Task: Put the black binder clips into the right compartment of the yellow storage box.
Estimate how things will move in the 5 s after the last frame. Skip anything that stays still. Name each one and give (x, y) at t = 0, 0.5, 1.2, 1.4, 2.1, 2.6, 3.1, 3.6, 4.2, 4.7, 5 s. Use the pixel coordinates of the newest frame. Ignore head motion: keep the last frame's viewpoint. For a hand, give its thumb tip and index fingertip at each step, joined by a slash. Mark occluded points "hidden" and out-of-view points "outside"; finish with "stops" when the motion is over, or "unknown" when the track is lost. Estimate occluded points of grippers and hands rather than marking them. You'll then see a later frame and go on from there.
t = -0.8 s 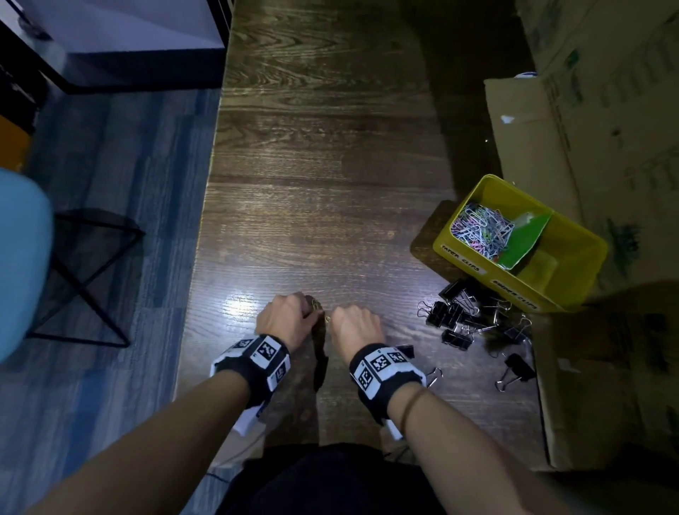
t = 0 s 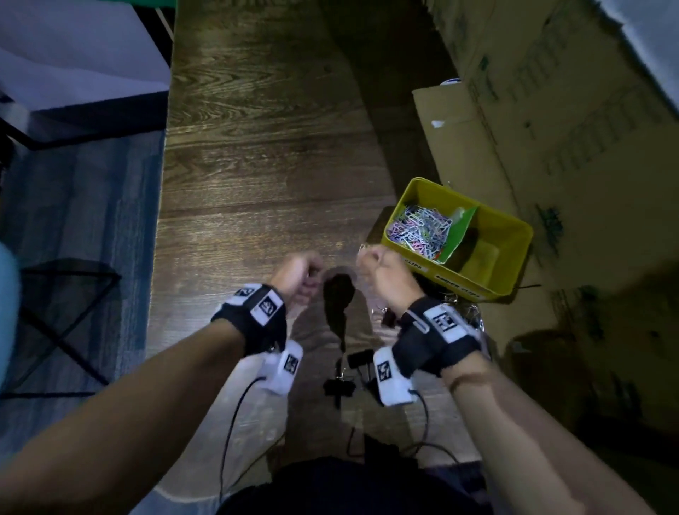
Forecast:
black binder clip: hidden hidden hidden hidden (354, 291) (354, 291) (354, 291) (354, 291) (349, 294) (349, 270) (463, 244)
black binder clip: hidden hidden hidden hidden (347, 301) (339, 305) (330, 309) (317, 257) hidden hidden hidden
black binder clip: hidden hidden hidden hidden (383, 299) (380, 293) (386, 292) (405, 290) (429, 288) (484, 232) (433, 235)
left hand: (318, 266)/(313, 270) (431, 206)/(436, 212) (430, 322)/(449, 314) (430, 344)/(454, 310) (369, 384)/(362, 325) (362, 298)/(351, 272) (336, 294)/(338, 286) (312, 239)/(323, 233) (361, 302)/(349, 287) (359, 263)/(361, 256) (476, 232)/(475, 224)
right hand: (359, 252)/(353, 263) (430, 206)/(430, 213) (485, 252)/(479, 238) (492, 316)/(479, 302) (360, 370)/(372, 310) (370, 300)/(381, 270) (383, 297)/(385, 286) (391, 299)/(397, 304) (440, 279)/(443, 293) (501, 232)/(501, 221) (517, 248)/(515, 220)

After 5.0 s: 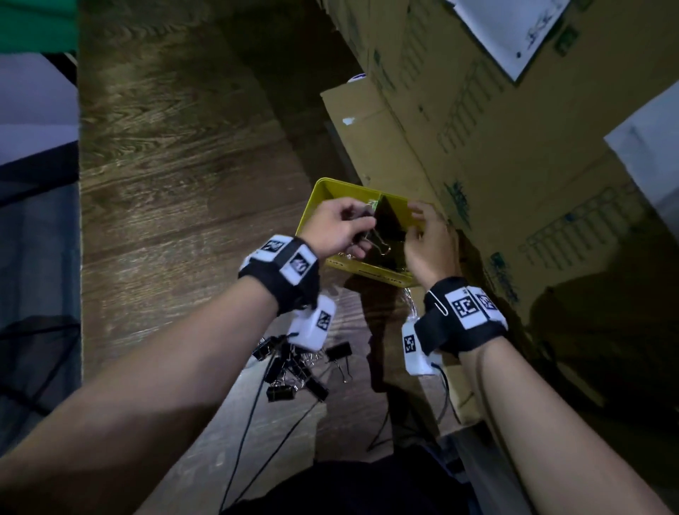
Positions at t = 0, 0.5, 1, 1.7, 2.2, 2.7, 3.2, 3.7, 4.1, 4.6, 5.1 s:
yellow storage box: (368, 230) (349, 228) (250, 253) (244, 259) stops
black binder clip: (338, 351) (338, 351) (338, 351) (338, 351) (338, 351) (338, 351) (338, 351) (338, 351) (338, 351) (335, 339) (331, 326)
black binder clip: (282, 345) (282, 345) (282, 345) (282, 345) (282, 345) (282, 345) (282, 345) (282, 345) (282, 345) (267, 333) (269, 392)
black binder clip: (298, 370) (298, 370) (298, 370) (298, 370) (298, 370) (298, 370) (298, 370) (298, 370) (298, 370) (306, 342) (310, 319)
black binder clip: (274, 370) (274, 370) (274, 370) (274, 370) (274, 370) (258, 374) (244, 269) hidden hidden hidden hidden
black binder clip: (306, 341) (306, 341) (306, 341) (306, 341) (306, 341) (312, 320) (291, 253) hidden hidden hidden hidden
black binder clip: (264, 348) (263, 346) (261, 344) (226, 354) hidden hidden hidden hidden hidden hidden hidden
black binder clip: (352, 230) (287, 246) (287, 246) (287, 246) (287, 246) (287, 246) (287, 246) hidden hidden hidden hidden
left hand: (372, 222)/(371, 215) (325, 254)/(329, 247) (269, 357)/(266, 333) (221, 352)/(220, 340) (262, 381)/(277, 363) (262, 393)/(262, 361) (246, 293)/(249, 254) (270, 263)/(275, 227) (281, 348)/(287, 322) (278, 344)/(277, 327) (285, 420)/(283, 381)
right hand: (417, 230)/(411, 203) (396, 250)/(392, 236) (297, 269)/(310, 242) (304, 351)/(309, 338) (320, 323)/(313, 319) (317, 320)/(319, 311) (292, 252)/(289, 258) (244, 240)/(268, 238) (314, 347)/(315, 323) (327, 346)/(309, 327) (324, 318)/(320, 314)

